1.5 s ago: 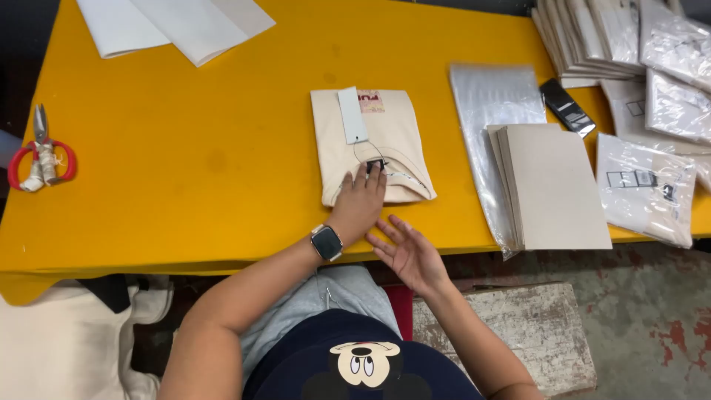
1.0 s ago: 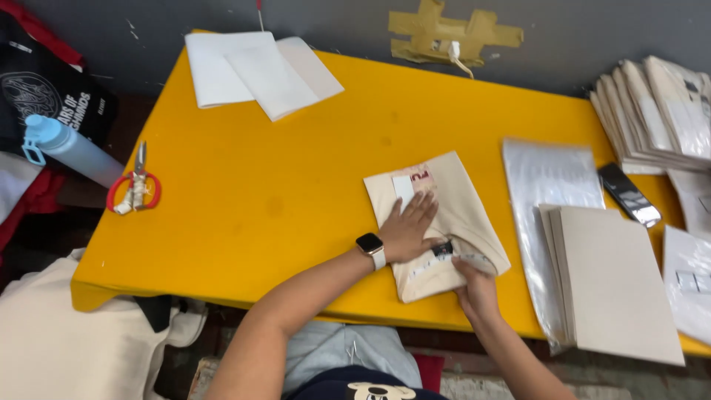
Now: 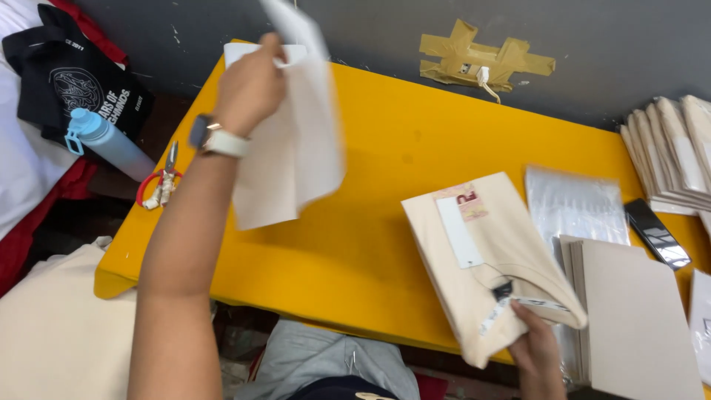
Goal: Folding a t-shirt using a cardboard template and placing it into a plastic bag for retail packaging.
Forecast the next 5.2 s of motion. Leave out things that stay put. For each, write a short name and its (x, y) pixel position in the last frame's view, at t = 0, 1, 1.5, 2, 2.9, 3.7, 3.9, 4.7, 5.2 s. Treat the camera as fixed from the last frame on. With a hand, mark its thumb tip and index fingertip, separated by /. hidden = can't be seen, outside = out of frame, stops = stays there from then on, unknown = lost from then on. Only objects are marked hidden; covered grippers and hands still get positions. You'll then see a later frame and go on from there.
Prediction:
folded cream t-shirt: (489, 264) (459, 271) (427, 267) (419, 264) (426, 271) (417, 271) (424, 272) (414, 269) (403, 256)
white folded paper sheet: (291, 128) (356, 235) (347, 221) (339, 214) (396, 247) (389, 254) (396, 273) (389, 248) (393, 223)
clear plastic bag: (572, 222) (572, 222) (572, 222) (572, 222) (572, 222) (572, 222) (576, 211) (452, 159) (370, 106)
left hand: (267, 75)/(279, 62) (361, 228)/(365, 206) (360, 230)/(364, 208) (313, 211)/(289, 215) (415, 309)/(418, 307) (429, 203)/(424, 185) (536, 190)/(537, 186) (387, 150)/(386, 150) (433, 145)/(424, 130)
right hand: (511, 303)/(517, 272) (500, 292)/(502, 268) (467, 281)/(470, 263) (414, 275)/(419, 253) (397, 268)/(409, 249) (403, 275)/(408, 248) (404, 269)/(413, 247) (400, 270)/(408, 247) (378, 240)/(393, 226)

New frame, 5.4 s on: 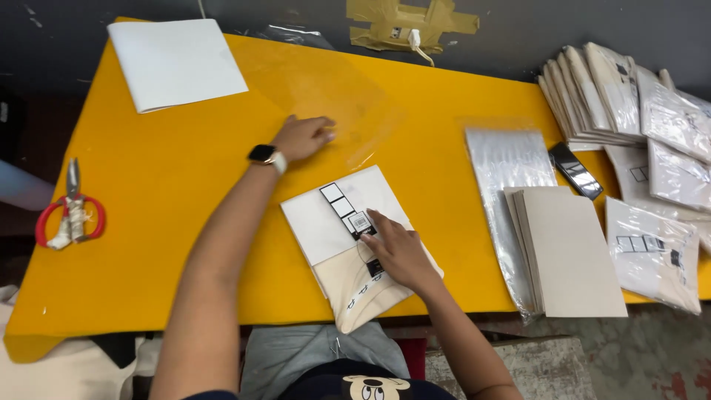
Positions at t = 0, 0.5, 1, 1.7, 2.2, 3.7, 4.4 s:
folded cream t-shirt: (359, 247) (355, 259) stops
white folded paper sheet: (338, 213) (336, 227) (336, 227) (336, 227) (336, 227) (336, 227) (328, 231)
clear plastic bag: (322, 98) (321, 106) (305, 94) (317, 138) (352, 64) (313, 134) (274, 160)
left hand: (333, 133)/(333, 125) (308, 158)/(315, 155) (278, 136)/(288, 128) (267, 200)/(271, 194) (270, 59)/(270, 69) (271, 188)/(276, 191) (274, 263)/(283, 261)
right hand: (362, 234)/(369, 211) (367, 211)/(360, 190) (354, 117)/(347, 116) (383, 194)/(377, 187) unknown

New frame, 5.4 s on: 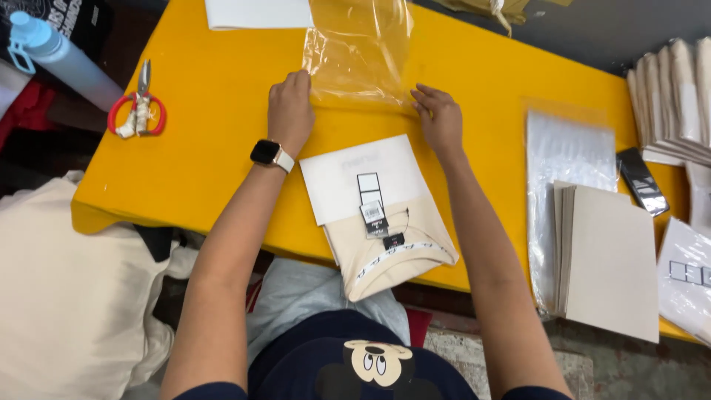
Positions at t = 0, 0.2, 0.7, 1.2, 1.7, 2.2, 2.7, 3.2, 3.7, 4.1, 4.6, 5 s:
folded cream t-shirt: (378, 214) (378, 214) (378, 214) (372, 220) (373, 222) (377, 229) stops
white folded paper sheet: (363, 179) (363, 179) (363, 179) (359, 184) (358, 188) (363, 197) (366, 195) (356, 196) stops
clear plastic bag: (358, 53) (357, 67) (349, 89) (329, 104) (335, 99) (345, 100) (354, 104) (379, 35) (346, 78) (349, 103) (337, 107) (340, 100)
left hand: (300, 100)/(311, 94) (300, 108)/(306, 108) (289, 156)/(293, 160) (299, 194)/(302, 196) (291, 180)/(296, 183) (301, 164)/(302, 161) (318, 175)/(323, 173) (305, 45)/(317, 24) (303, 139)/(308, 140) (293, 167)/(296, 171) (289, 178)/(294, 175) (317, 173)/(319, 167)
right hand: (418, 105)/(410, 94) (407, 124)/(405, 118) (400, 174)/(396, 164) (403, 174)/(398, 164) (405, 175)/(402, 169) (391, 242)/(392, 198) (414, 192)/(410, 159) (447, 64)/(435, 42) (400, 152)/(394, 141) (399, 186)/(394, 175) (399, 165)/(400, 157) (390, 162)/(393, 146)

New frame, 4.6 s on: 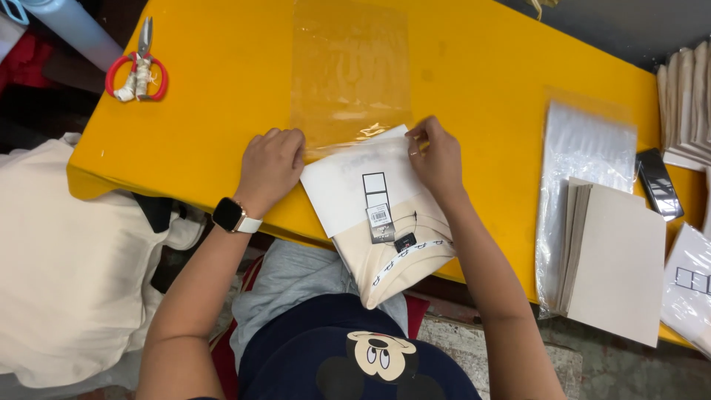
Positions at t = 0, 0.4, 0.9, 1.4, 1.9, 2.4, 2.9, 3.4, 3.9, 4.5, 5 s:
folded cream t-shirt: (381, 213) (385, 212) (382, 211) (382, 211) (382, 211) (382, 211) (372, 217) (383, 209) (385, 205) (387, 208) (409, 183)
white folded paper sheet: (362, 181) (368, 181) (364, 178) (364, 178) (364, 178) (364, 178) (349, 186) (365, 176) (363, 176) (370, 178) (409, 148)
clear plastic bag: (351, 78) (355, 71) (343, 70) (337, 33) (357, 77) (350, 71) (351, 82) (348, 76) (324, 95) (351, 139) (404, 145)
left hand: (296, 152)/(301, 149) (325, 148)/(328, 142) (328, 143)/(328, 126) (307, 92)/(311, 86) (300, 140)/(303, 144) (306, 131)/(313, 131) (297, 152)/(307, 152) (324, 152)/(331, 151) (292, 187)/(300, 185) (354, 236)/(353, 235) (375, 240)/(382, 230)
right hand: (412, 146)/(414, 138) (403, 142)/(408, 126) (401, 128)/(411, 113) (396, 98)/(396, 92) (402, 170)/(393, 149) (416, 120)/(404, 107) (406, 171)/(398, 155) (406, 158)/(411, 141) (409, 160)/(399, 146) (457, 201)/(440, 184) (455, 243)/(471, 217)

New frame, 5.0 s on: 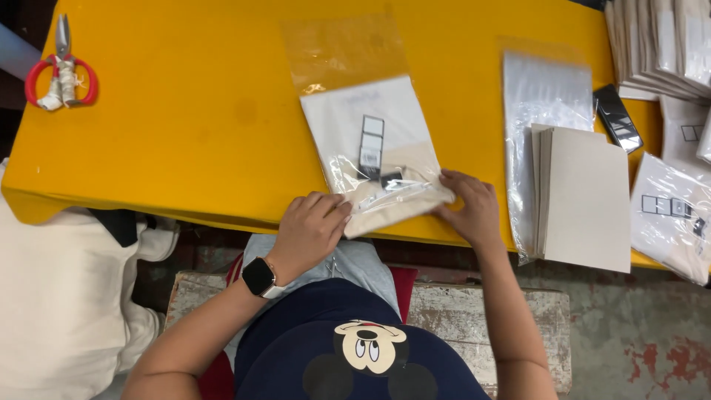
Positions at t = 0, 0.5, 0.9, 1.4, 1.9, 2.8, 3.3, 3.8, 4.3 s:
folded cream t-shirt: (372, 156) (363, 132) (365, 133) (366, 134) (359, 104) (373, 161) (367, 164) (377, 111) (373, 69)
white folded paper sheet: (363, 118) (354, 98) (355, 96) (355, 97) (352, 65) (360, 190) (361, 192) (364, 157) (371, 47)
clear plastic bag: (361, 117) (354, 115) (359, 113) (361, 116) (364, 122) (385, 138) (372, 140) (384, 86) (375, 87)
left hand: (346, 218)/(352, 207) (403, 209)/(421, 186) (415, 214)/(433, 196) (416, 224)/(440, 207) (407, 234)/(435, 225) (345, 136)/(339, 109) (375, 130)/(377, 101) (342, 22)/(330, 11) (316, 114)/(321, 114)
right hand: (429, 209)/(440, 181) (405, 235)/(400, 225) (379, 198)/(376, 165) (413, 223)/(403, 201) (400, 173)/(383, 162) (497, 164)/(504, 143) (399, 128)/(404, 101) (474, 55)/(465, 57) (445, 129)/(442, 134)

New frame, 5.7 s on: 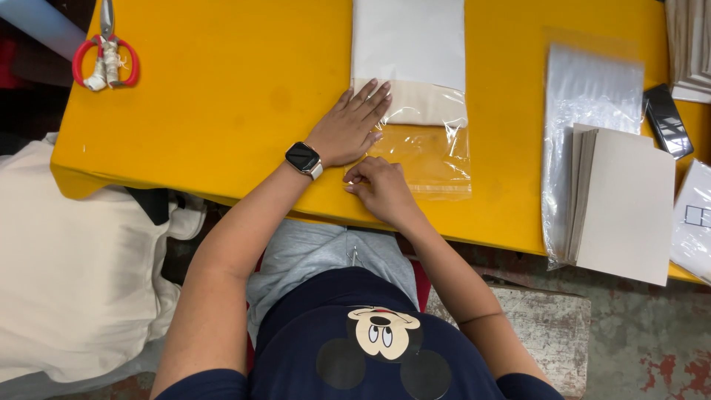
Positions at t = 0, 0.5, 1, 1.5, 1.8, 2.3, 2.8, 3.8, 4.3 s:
folded cream t-shirt: (409, 60) (409, 60) (409, 60) (417, 85) (415, 111) (415, 116) (415, 116) (410, 130) (410, 131)
white folded paper sheet: (409, 40) (409, 40) (409, 40) (418, 63) (417, 91) (417, 95) (417, 95) (416, 108) (414, 108)
clear plastic bag: (409, 94) (410, 98) (411, 97) (419, 122) (418, 145) (418, 119) (416, 114) (412, 130) (412, 129)
left hand: (380, 133)/(392, 102) (376, 135)/(390, 102) (377, 136)/(385, 101) (368, 202)/(380, 150) (348, 228)/(381, 190) (362, 143)/(367, 145) (356, 131)/(358, 135) (419, 157)/(425, 103) (423, 160)/(427, 92)
right hand: (348, 189)/(349, 182) (413, 220)/(409, 220) (517, 233)/(522, 220) (456, 188)/(445, 165) (459, 222)/(450, 201) (486, 144)/(467, 149) (480, 135)/(466, 146) (453, 190)/(461, 174) (423, 106)/(424, 73)

